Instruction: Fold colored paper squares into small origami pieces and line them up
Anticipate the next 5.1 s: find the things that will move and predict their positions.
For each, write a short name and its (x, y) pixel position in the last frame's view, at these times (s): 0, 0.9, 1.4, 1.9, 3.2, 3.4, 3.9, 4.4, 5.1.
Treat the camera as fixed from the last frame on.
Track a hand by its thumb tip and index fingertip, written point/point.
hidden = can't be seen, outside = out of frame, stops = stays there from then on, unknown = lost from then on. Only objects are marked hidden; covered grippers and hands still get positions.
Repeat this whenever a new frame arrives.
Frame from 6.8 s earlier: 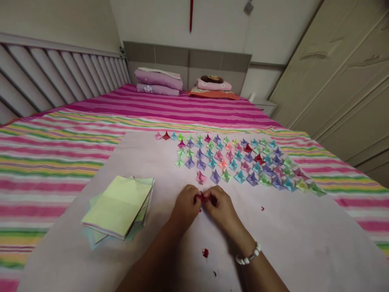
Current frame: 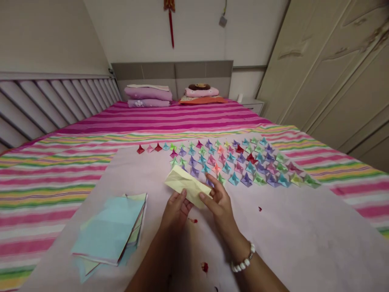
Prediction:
pale yellow paper square: (189, 187) (185, 184) (190, 185) (198, 193) (206, 206) (206, 206) (198, 197) (198, 199) (202, 198)
left hand: (187, 187)/(189, 183) (183, 186)/(188, 181) (197, 195)/(199, 189) (198, 195)/(195, 192) (202, 197)/(199, 204) (202, 198)/(198, 205) (192, 190)/(191, 200) (194, 190)/(193, 201) (197, 196)/(197, 187)
right hand: (200, 192)/(205, 177) (195, 201)/(191, 192) (201, 191)/(206, 187) (200, 193)/(203, 194) (202, 191)/(206, 192) (210, 184)/(214, 190) (199, 193)/(202, 197) (201, 192)/(201, 197) (198, 197)/(198, 194)

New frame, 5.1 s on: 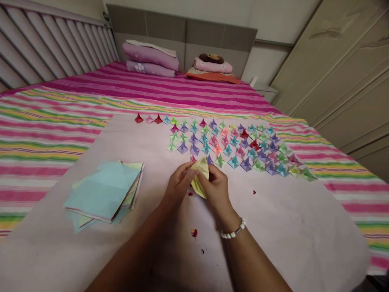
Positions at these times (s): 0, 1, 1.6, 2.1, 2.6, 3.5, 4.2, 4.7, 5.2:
pale yellow paper square: (200, 174) (199, 166) (194, 167) (190, 175) (195, 168) stops
left hand: (196, 170)/(196, 164) (188, 165)/(193, 163) (196, 172)/(196, 168) (187, 165)/(188, 169) (192, 169)/(194, 169) (193, 172)/(190, 161) (192, 171)/(193, 167) (194, 171)/(194, 164) (192, 175)/(197, 170)
right hand: (196, 172)/(196, 170) (206, 167)/(201, 164) (197, 170)/(199, 175) (190, 178)/(194, 183) (197, 169)/(197, 171) (198, 170)/(203, 175) (197, 170)/(201, 174) (196, 171)/(200, 176) (201, 170)/(201, 174)

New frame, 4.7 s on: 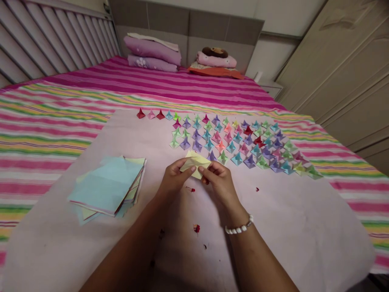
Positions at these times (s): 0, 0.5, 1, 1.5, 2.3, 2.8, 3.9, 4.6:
left hand: (197, 167)/(197, 160) (195, 172)/(201, 167) (195, 175)/(201, 167) (197, 165)/(183, 150) (199, 170)/(196, 161) (199, 169)/(198, 167) (205, 174)/(202, 162) (197, 166)/(201, 165)
right hand: (199, 167)/(203, 172) (204, 167)/(204, 171) (204, 163)/(206, 170) (200, 167)/(203, 168) (202, 166)/(210, 170) (202, 167)/(207, 165) (210, 159)/(208, 158) (204, 164)/(203, 167)

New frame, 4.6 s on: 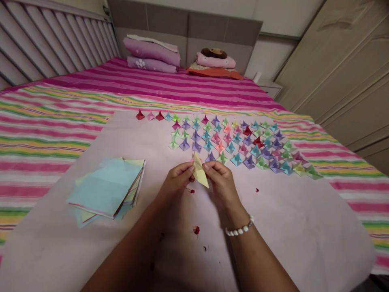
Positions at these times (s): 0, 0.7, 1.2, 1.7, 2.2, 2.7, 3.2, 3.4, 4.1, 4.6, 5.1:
left hand: (196, 167)/(200, 166) (195, 166)/(198, 165) (201, 181)/(200, 180) (200, 174)/(193, 165) (192, 172)/(191, 161) (196, 168)/(196, 165) (197, 172)/(202, 165) (201, 176)/(204, 168) (197, 169)/(189, 154) (198, 169)/(196, 172) (185, 160)/(188, 161)
right hand: (204, 165)/(203, 168) (201, 168)/(201, 164) (209, 163)/(209, 162) (202, 168)/(200, 165) (202, 170)/(197, 166) (209, 167)/(206, 164) (210, 164)/(210, 162) (210, 164)/(210, 161) (199, 169)/(203, 172) (191, 177)/(194, 182) (189, 177)/(193, 186)

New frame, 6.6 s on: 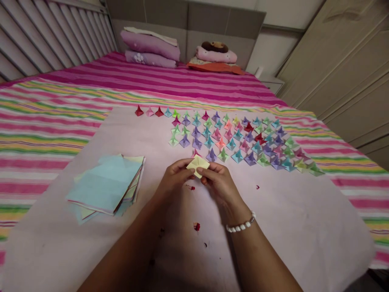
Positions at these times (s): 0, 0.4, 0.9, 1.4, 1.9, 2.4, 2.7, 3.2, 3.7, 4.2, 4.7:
left hand: (196, 169)/(197, 159) (196, 168)/(199, 163) (191, 168)/(195, 168) (190, 167)/(195, 167) (192, 166)/(193, 169) (200, 173)/(196, 163) (195, 167)/(193, 153) (196, 167)/(194, 159) (200, 169)/(192, 163) (199, 165)/(193, 167) (197, 164)/(195, 168)
right hand: (197, 169)/(203, 173) (199, 168)/(202, 172) (198, 169)/(198, 171) (199, 170)/(197, 167) (201, 166)/(198, 170) (199, 165)/(199, 170) (202, 162)/(201, 166) (204, 160)/(204, 165) (202, 162)/(202, 168) (199, 164)/(200, 170) (196, 165)/(199, 169)

